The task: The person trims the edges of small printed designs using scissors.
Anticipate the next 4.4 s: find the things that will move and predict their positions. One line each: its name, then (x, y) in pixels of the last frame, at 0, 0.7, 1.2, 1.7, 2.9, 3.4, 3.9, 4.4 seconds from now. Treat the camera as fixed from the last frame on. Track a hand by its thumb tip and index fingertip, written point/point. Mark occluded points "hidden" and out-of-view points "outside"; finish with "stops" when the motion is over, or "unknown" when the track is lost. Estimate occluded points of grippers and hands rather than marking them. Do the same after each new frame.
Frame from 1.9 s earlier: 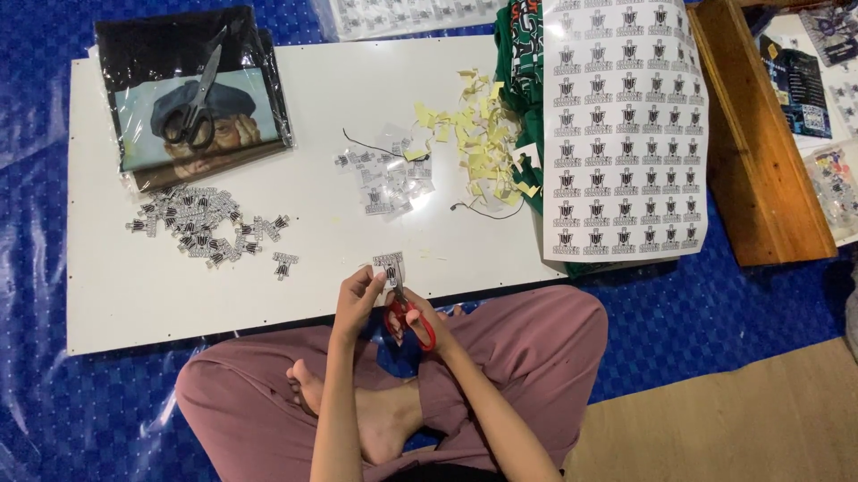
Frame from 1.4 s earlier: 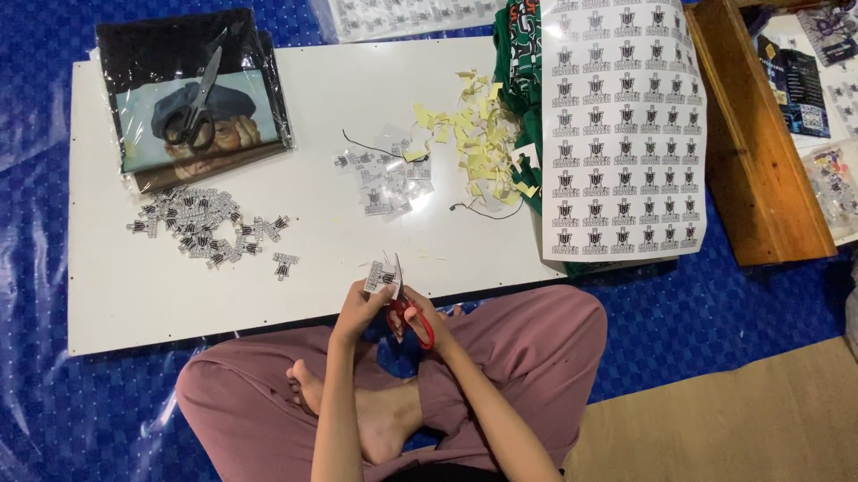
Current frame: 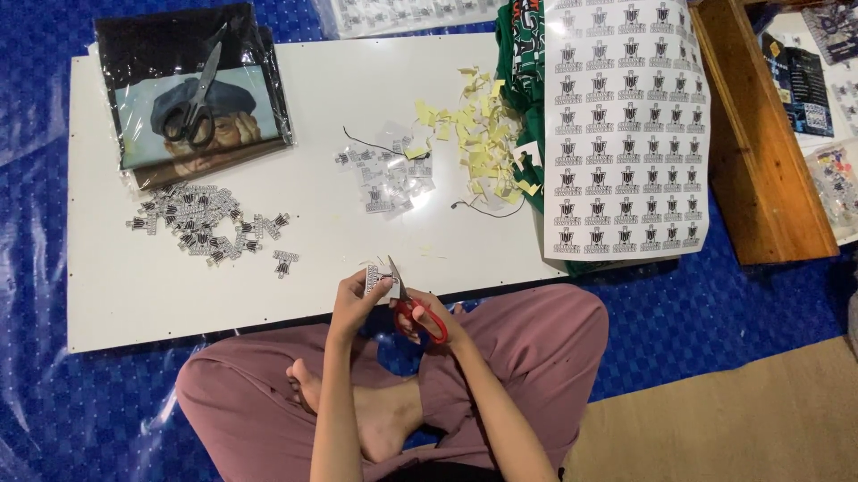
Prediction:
red-handled scissors: (408, 303) (405, 303) (406, 305) (405, 305) (408, 299) (434, 282) (403, 297) (405, 296)
small printed logo cutout: (382, 280) (380, 281) (379, 282) (378, 282) (376, 279) (397, 280) (364, 261) (378, 263)
left hand: (394, 283)/(386, 288) (400, 281)/(392, 286) (398, 283)/(390, 290) (397, 283)/(389, 290) (388, 276)/(383, 290) (402, 289)/(402, 290) (371, 267)/(373, 279) (386, 270)/(384, 285)
right hand: (418, 310)/(391, 306) (412, 311)/(392, 305) (408, 314)/(390, 307) (403, 318)/(387, 310) (408, 307)/(393, 302) (410, 285)/(418, 273) (389, 307)/(385, 289) (393, 308)/(387, 292)

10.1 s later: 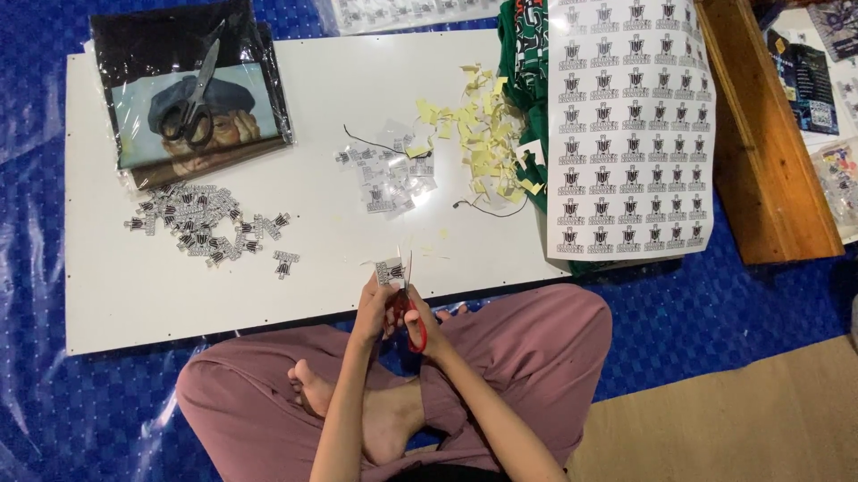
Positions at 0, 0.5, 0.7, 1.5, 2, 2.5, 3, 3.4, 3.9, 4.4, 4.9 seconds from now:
left hand: (394, 281)/(396, 285) (389, 279)/(394, 280) (390, 281)/(395, 283) (388, 279)/(390, 284) (397, 282)/(388, 284) (408, 290)/(397, 290) (387, 275)/(381, 293) (387, 276)/(379, 291) (389, 281)/(387, 289) stops
right hand: (411, 318)/(393, 286) (405, 320)/(386, 288) (406, 320)/(384, 291) (405, 318)/(388, 304) (413, 313)/(387, 299) (411, 309)/(385, 274) (417, 314)/(388, 280) (416, 315)/(385, 288) (414, 316)/(382, 293) (410, 314)/(390, 306) (407, 315)/(389, 312)

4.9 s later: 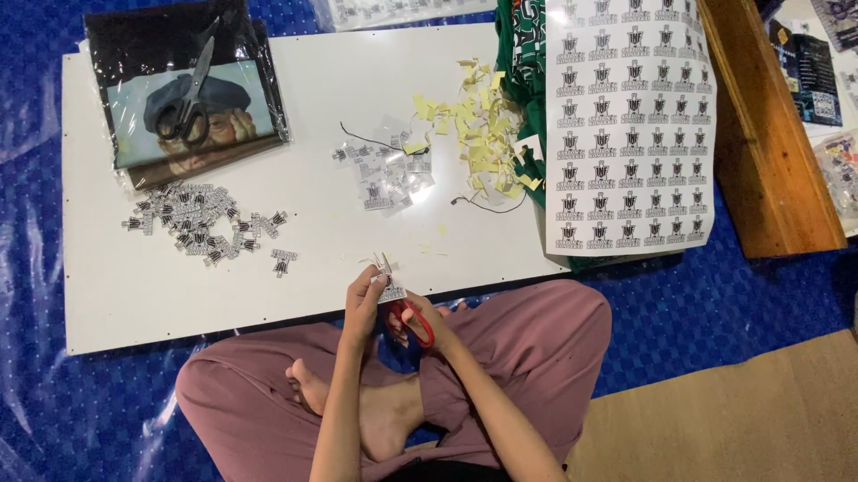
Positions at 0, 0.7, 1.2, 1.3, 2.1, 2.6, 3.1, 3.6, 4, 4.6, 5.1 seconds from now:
red-handled scissors: (401, 303) (397, 303) (395, 302) (396, 303) (397, 303) (397, 303) (397, 300) (400, 297) (411, 290) (443, 272) (403, 294)
small printed logo cutout: (390, 287) (386, 287) (386, 286) (386, 286) (391, 287) (391, 287) (390, 284) (381, 282) (376, 278) (400, 282) (378, 273)
left hand: (384, 278)/(388, 289) (383, 279)/(383, 292) (383, 277)/(383, 291) (384, 278)/(383, 291) (386, 280)/(388, 291) (386, 278)/(383, 294) (387, 277)/(384, 292) (384, 268)/(382, 286) (380, 266)/(381, 273) (412, 285)/(406, 286) (392, 270)/(387, 285)
right hand: (406, 313)/(389, 309) (400, 317)/(381, 309) (397, 322)/(380, 304) (397, 320)/(383, 307) (399, 317)/(390, 313) (402, 315)/(391, 313) (400, 316)/(390, 310) (399, 315)/(384, 297) (416, 300)/(396, 281) (416, 278)/(431, 265) (396, 303)/(383, 296)

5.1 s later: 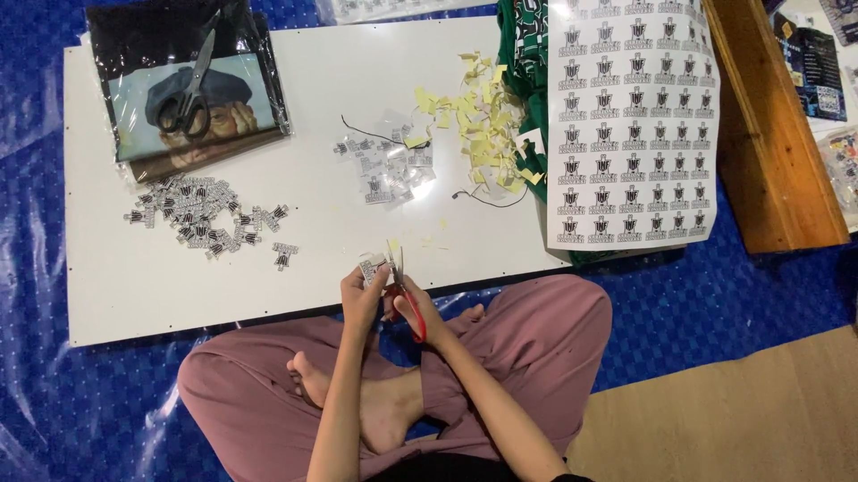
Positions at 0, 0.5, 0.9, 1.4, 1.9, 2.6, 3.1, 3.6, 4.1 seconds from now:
right hand: (395, 300)/(383, 292) (399, 303)/(382, 291) (403, 303)/(384, 287) (406, 305)/(392, 265) stops

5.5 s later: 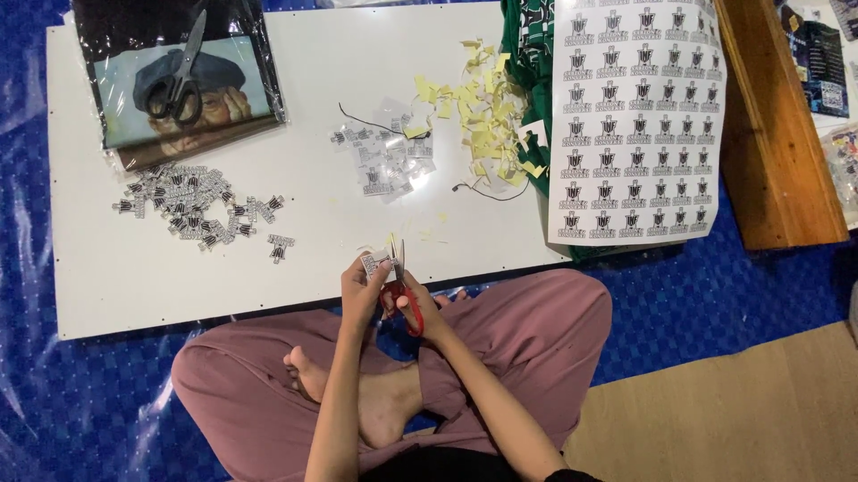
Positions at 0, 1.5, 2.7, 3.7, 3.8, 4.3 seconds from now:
red-handled scissors: (401, 284) (400, 285) (399, 285) (414, 273) (428, 267) (436, 262)
small printed logo cutout: (378, 264) (376, 266) (375, 265) (371, 256) (379, 254) (398, 265)
left hand: (387, 263)/(384, 268) (395, 264)/(389, 271) (388, 262)/(383, 271) (377, 253)/(380, 258) (378, 252)/(387, 260) (404, 268)/(393, 246)
right hand: (401, 304)/(380, 277) (400, 303)/(381, 281) (400, 304)/(385, 289) (415, 287)/(400, 268) (412, 271)/(413, 259) (408, 267)/(422, 255)

